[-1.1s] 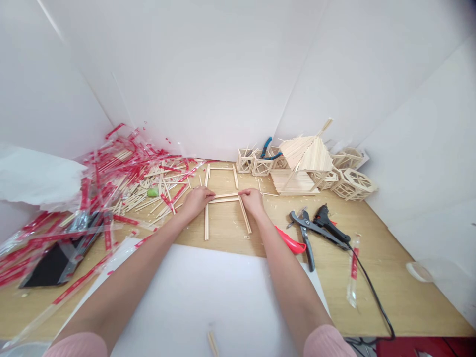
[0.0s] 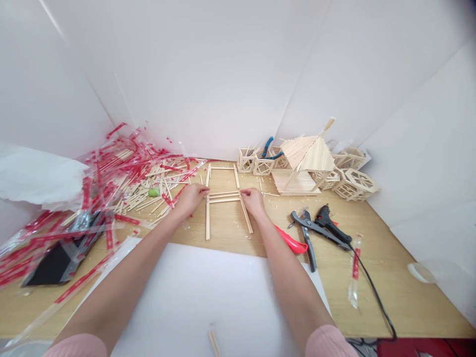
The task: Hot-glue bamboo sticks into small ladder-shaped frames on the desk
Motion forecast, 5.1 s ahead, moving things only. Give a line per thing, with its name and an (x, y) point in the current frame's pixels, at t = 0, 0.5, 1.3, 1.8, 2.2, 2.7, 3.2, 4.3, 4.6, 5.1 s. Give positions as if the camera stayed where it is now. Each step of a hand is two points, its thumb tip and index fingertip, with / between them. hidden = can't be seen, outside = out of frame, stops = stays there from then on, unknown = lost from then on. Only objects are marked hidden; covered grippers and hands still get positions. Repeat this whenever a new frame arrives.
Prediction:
flat bamboo stick: (225, 193) (222, 192) (221, 191) (218, 181) (219, 184) (224, 201) (224, 204) (211, 264) stops
black hot glue gun: (330, 224) (330, 224) (330, 224) (330, 224) (330, 224) (330, 224) (332, 218) (325, 307) (323, 304) (322, 302)
left hand: (209, 192)/(211, 191) (206, 198)/(205, 198) (211, 192)/(210, 194) (218, 178)/(219, 179) (220, 185)/(222, 180) (226, 201)/(228, 195) (229, 209)/(228, 203) (221, 263)/(223, 264) stops
right hand: (243, 194)/(240, 192) (237, 194)/(235, 193) (234, 189)/(233, 190) (224, 187)/(222, 186) (294, 203)/(289, 199) (314, 238)/(309, 232) (335, 226)/(335, 218) (287, 308)/(280, 314) (287, 308)/(280, 330) (286, 308)/(279, 327)

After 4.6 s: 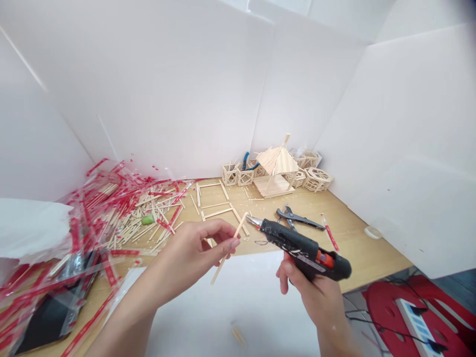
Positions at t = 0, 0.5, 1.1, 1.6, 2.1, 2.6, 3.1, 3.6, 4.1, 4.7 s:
flat bamboo stick: (229, 248) (230, 247) (229, 247) (228, 247) (227, 234) (218, 213) stops
black hot glue gun: (305, 251) (304, 251) (303, 249) (304, 250) (310, 255) (276, 268) stops
left hand: (238, 243)/(238, 247) (238, 242)/(237, 246) (238, 242)/(237, 246) (237, 243)/(237, 247) (234, 230)/(234, 233) (224, 203)/(223, 204) stops
right hand: (285, 259)/(285, 281) (284, 260)/(284, 280) (284, 258)/(283, 276) (283, 258)/(283, 279) (285, 265)/(286, 287) (261, 281)/(265, 289) (258, 280)/(265, 296) stops

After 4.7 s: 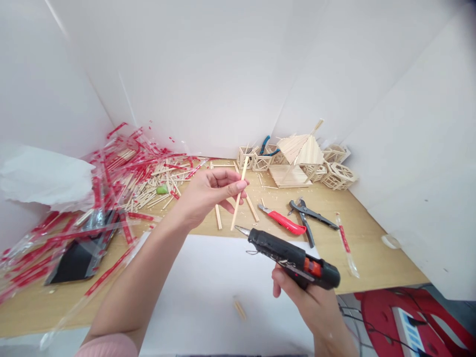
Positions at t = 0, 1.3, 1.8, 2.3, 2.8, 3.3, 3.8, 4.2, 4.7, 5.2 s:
flat bamboo stick: (239, 193) (250, 188) (247, 191) (245, 189) (231, 182) (223, 178) (223, 185) stops
black hot glue gun: (294, 259) (361, 225) (365, 230) stops
left hand: (249, 185)/(244, 186) (255, 187)/(250, 185) (250, 186)/(247, 185) (247, 184)/(244, 183) (232, 180)/(231, 179) (223, 176)/(222, 177) (212, 182)/(213, 182) (215, 186)/(216, 187) stops
right hand: (274, 268)/(278, 284) (354, 226)/(357, 229) (353, 230)/(366, 234) (334, 220)/(331, 213) (238, 185)/(234, 185) (228, 181)/(224, 184) (235, 187)/(232, 188) stops

